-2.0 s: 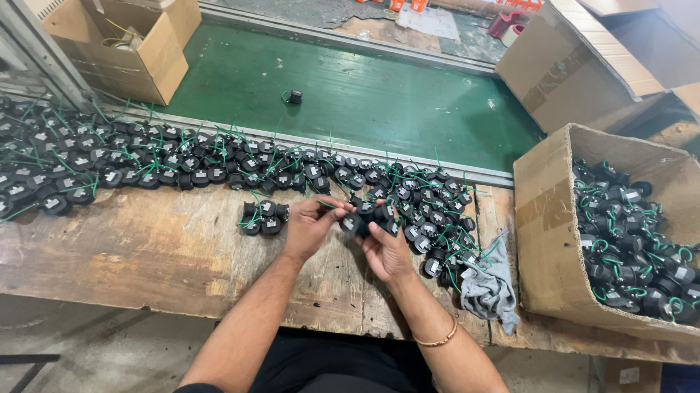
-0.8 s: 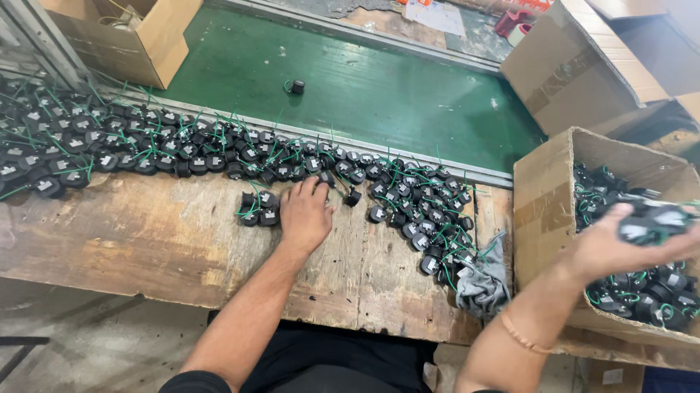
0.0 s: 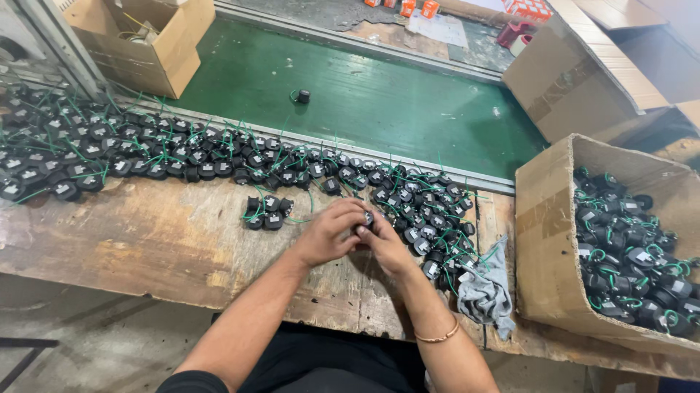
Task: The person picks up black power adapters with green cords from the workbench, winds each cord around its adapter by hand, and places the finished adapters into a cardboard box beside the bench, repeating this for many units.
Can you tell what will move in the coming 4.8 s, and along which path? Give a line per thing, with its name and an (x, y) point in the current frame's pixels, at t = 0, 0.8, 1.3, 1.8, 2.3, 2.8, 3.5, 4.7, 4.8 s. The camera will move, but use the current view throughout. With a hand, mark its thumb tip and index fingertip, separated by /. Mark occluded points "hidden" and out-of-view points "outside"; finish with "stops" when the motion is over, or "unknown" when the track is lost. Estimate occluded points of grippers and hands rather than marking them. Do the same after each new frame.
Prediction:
black adapter with green cord: (364, 219) (358, 233) (368, 235) (371, 240) (368, 240) hidden hidden hidden hidden
black adapter with green cord: hidden hidden hidden (358, 230) (355, 234) (358, 238) (345, 266) hidden hidden
small cluster of black adapters: (266, 213) (266, 213) (266, 213) (266, 213) (266, 213) (278, 213) (355, 230) hidden hidden
heap of black adapters with green cords: (241, 155) (241, 155) (241, 155) (241, 155) (241, 155) (241, 155) (243, 159) (322, 221) (320, 221)
left hand: (358, 231)/(360, 216) (353, 211)/(344, 208) (320, 187)/(325, 178) (351, 213)/(356, 206) (355, 224)/(353, 215) (285, 212)/(269, 196) (286, 151)/(273, 134) (323, 207)/(327, 188) (285, 178)/(285, 171)
right hand: (359, 228)/(358, 205) (350, 239)/(358, 223) (354, 241)/(360, 209) (352, 242)/(351, 225) (350, 244)/(354, 225) (346, 239)/(342, 226) (344, 278)/(333, 273) (323, 299)/(314, 296) (322, 299)/(314, 296)

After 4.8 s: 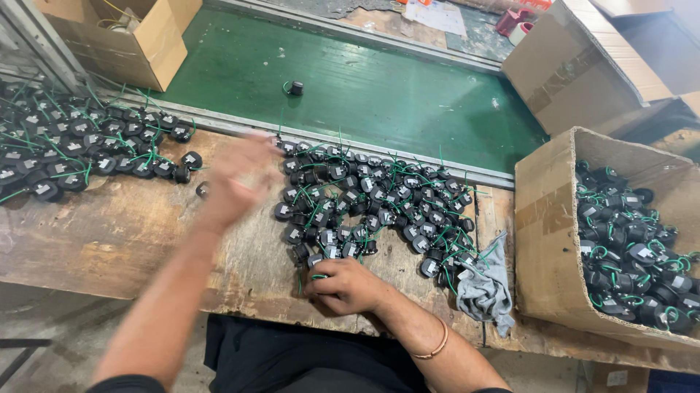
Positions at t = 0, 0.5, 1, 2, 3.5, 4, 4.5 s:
heap of black adapters with green cords: (72, 147) (75, 146) (208, 169) (265, 193) hidden hidden hidden
heap of black adapters with green cords: hidden hidden outside hidden (217, 199) stops
heap of black adapters with green cords: hidden hidden (50, 113) (50, 113) hidden (72, 109) (148, 146)
left hand: (279, 173)/(279, 166) (121, 126)/(83, 102) (240, 171)/(220, 146) unknown
right hand: (319, 297)/(311, 294) (314, 294)/(305, 290) (310, 294)/(302, 291) (310, 304)/(301, 301) (311, 308)/(300, 306) (310, 307)/(299, 307) (309, 307)/(298, 301)

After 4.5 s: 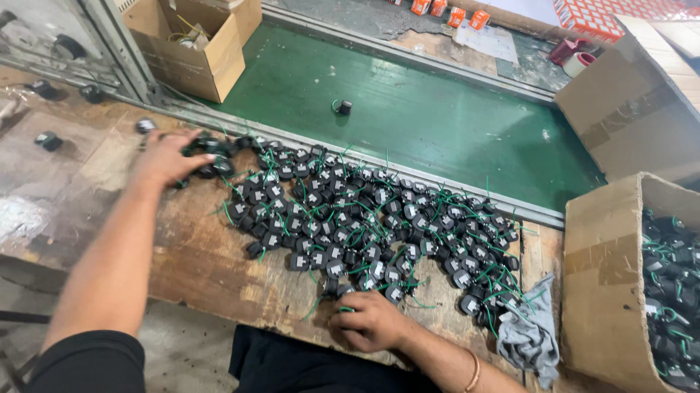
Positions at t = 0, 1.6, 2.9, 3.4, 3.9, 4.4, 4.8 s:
black adapter with green cord: hidden hidden hidden hidden (456, 263) outside hidden
heap of black adapters with green cords: (206, 156) (227, 210) (243, 212) (238, 215) stops
right hand: (344, 331)/(334, 325) (348, 335)/(340, 329) (343, 332)/(333, 324) (373, 315)/(371, 312) (443, 262)/(452, 247) (657, 302)/outside (651, 288)/(670, 280)

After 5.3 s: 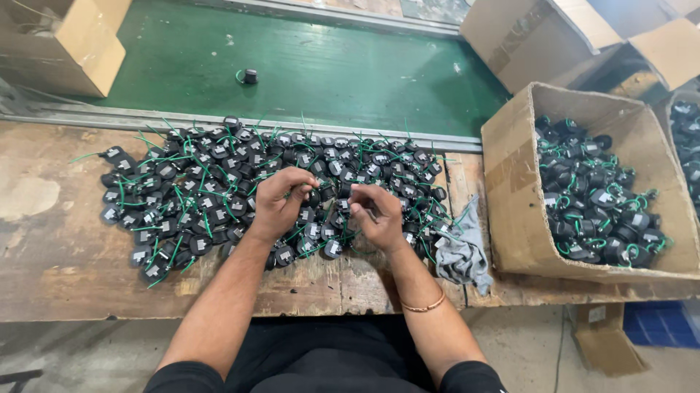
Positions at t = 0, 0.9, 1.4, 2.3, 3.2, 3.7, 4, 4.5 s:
black adapter with green cord: (313, 196) (331, 222) (374, 196) (372, 198) (369, 205) (557, 179) hidden hidden
black adapter with green cord: hidden hidden hidden (346, 191) (384, 198) (592, 180) hidden hidden
left hand: (311, 183)/(311, 182) (339, 213)/(323, 203) (332, 204)/(327, 185) (332, 197)/(338, 184) (331, 225)/(345, 221) (332, 209)/(341, 207) (324, 190)/(333, 186) (321, 190)/(324, 186)
right hand: (350, 206)/(352, 186) (325, 233)/(332, 208) (363, 198)/(375, 175) (360, 208)/(364, 177) (374, 209)/(402, 161) (561, 170)/(593, 152) (517, 164)/(533, 146) (322, 223)/(321, 194)

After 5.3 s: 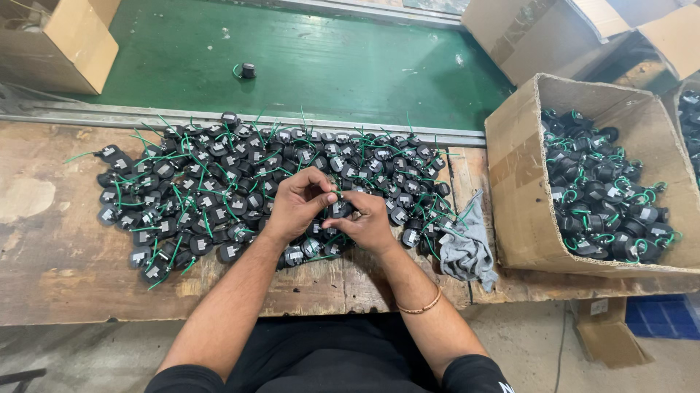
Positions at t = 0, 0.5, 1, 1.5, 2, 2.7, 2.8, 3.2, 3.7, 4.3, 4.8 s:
black adapter with green cord: (340, 209) (348, 209) (342, 212) (352, 207) (353, 201) (356, 220) (357, 219) (359, 214) (361, 207) hidden hidden
left hand: (337, 198)/(328, 191) (337, 204)/(335, 190) (339, 205)/(333, 200) (278, 161)/(277, 168) (316, 190)/(312, 173) (335, 196)/(334, 188) (334, 197)/(335, 189) (340, 203)/(332, 196) (325, 184)/(316, 179) (333, 206)/(335, 197) (330, 207)/(328, 199)
right hand: (323, 225)/(335, 197) (331, 231)/(347, 199) (333, 228)/(340, 204) (349, 224)/(347, 199) (343, 212)/(345, 189) (336, 228)/(334, 201) (335, 229)/(334, 203) (334, 220)/(337, 197) stops

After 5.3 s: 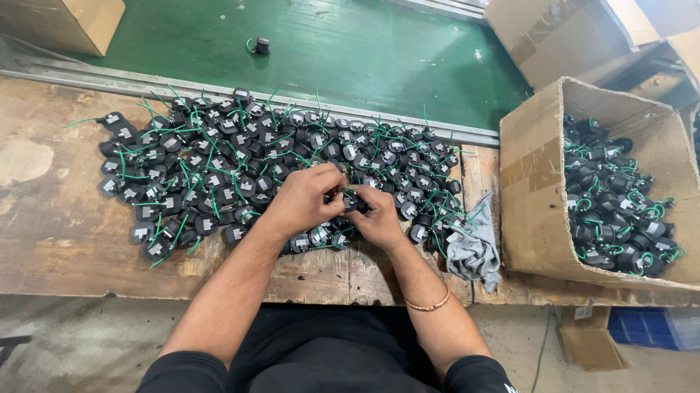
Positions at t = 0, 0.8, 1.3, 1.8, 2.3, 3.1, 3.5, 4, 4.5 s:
black adapter with green cord: (349, 201) (354, 197) (353, 198) (595, 169) hidden hidden hidden hidden hidden
black adapter with green cord: hidden hidden hidden hidden hidden (362, 182) (353, 198) (356, 192) (346, 199)
left hand: (339, 197)/(340, 186) (342, 192)/(342, 182) (338, 181)/(337, 174) (335, 175)/(338, 167) (339, 190)/(337, 175) (345, 191)/(341, 186) (339, 186)/(342, 182) (344, 187)/(347, 181) (349, 187)/(338, 181)
right hand: (341, 210)/(345, 190) (344, 204)/(349, 185) (347, 202)/(350, 186) (566, 163)/(626, 148) (544, 147)/(572, 127) (379, 185)/(381, 171) (347, 212)/(351, 172) (351, 206)/(355, 180) (339, 210)/(346, 188)

